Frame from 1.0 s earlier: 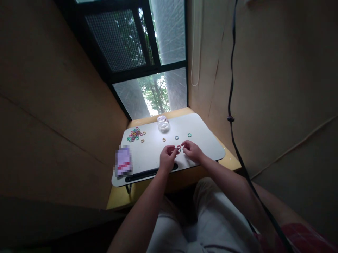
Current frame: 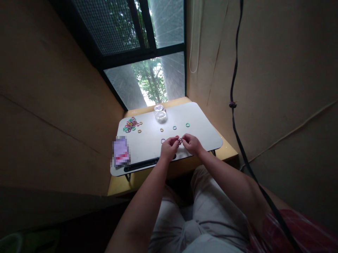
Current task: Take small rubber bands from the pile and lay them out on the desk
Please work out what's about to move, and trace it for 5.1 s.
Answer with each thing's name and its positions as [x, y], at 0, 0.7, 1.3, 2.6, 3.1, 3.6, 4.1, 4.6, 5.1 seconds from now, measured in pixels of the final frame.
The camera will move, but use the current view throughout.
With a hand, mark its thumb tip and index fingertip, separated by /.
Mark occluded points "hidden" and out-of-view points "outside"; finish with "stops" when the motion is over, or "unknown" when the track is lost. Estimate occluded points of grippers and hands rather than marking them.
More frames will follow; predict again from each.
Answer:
left hand: [180, 140]/[179, 138] [182, 143]/[181, 144] [180, 141]/[180, 144] [181, 144]/[179, 139] [183, 144]/[180, 141] [180, 143]/[180, 143] [180, 141]/[180, 144] [181, 142]/[179, 146] [180, 142]/[179, 142]

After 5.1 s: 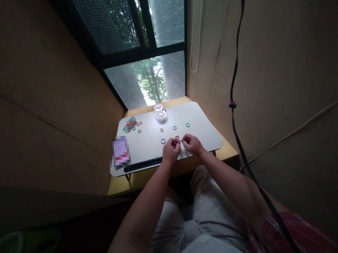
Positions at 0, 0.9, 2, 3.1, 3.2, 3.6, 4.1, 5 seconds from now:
black rubber band: [181, 142] [181, 142] [186, 135] [184, 135] [183, 135] [184, 135] [184, 135] [179, 144]
left hand: [180, 143]/[179, 142] [180, 143]/[179, 143] [186, 146]/[182, 137] [180, 151]/[169, 140] [180, 152]/[169, 141] [185, 152]/[177, 139] [188, 153]/[181, 139] [177, 143]/[178, 142]

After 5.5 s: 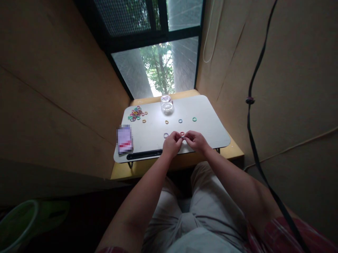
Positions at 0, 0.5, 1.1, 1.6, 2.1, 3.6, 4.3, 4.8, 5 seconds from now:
black rubber band: [184, 138] [184, 137] [185, 137] [185, 137] [194, 132] [198, 132] stops
left hand: [182, 138]/[181, 139] [183, 138]/[182, 138] [183, 138]/[182, 138] [183, 139]/[183, 137] [189, 143]/[186, 132] [189, 145]/[187, 134] [187, 144]/[187, 135] [177, 141]/[179, 138] [164, 137]/[164, 134]
right hand: [185, 138]/[183, 139] [186, 138]/[185, 138] [186, 137]/[187, 138] [186, 137]/[186, 138] [197, 131]/[197, 134] [199, 132]/[196, 131] [201, 130]/[198, 129] [207, 129]/[206, 131] [207, 129]/[207, 132]

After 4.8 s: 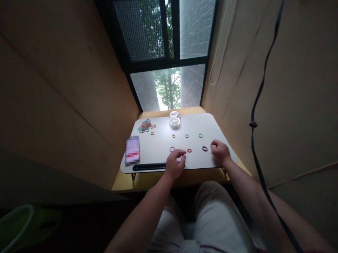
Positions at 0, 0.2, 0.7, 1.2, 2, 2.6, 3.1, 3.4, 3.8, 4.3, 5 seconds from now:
yellow-orange rubber band: [152, 134] [152, 134] [152, 133] [156, 138] [188, 153] [187, 153] [187, 153] stops
left hand: [184, 156]/[186, 153] [171, 151]/[171, 148] [161, 138]/[156, 133] [155, 139]/[156, 138] [188, 153]/[185, 153] [187, 155]/[188, 153] [186, 154]/[187, 155] stops
right hand: [213, 146]/[211, 148] [213, 146]/[213, 149] [212, 145]/[212, 149] [213, 145]/[212, 149] [189, 154]/[189, 154] [186, 153]/[189, 154] [187, 154]/[189, 154] [188, 154]/[188, 154] [189, 156]/[190, 157] [189, 156]/[191, 158] [188, 156]/[188, 157]

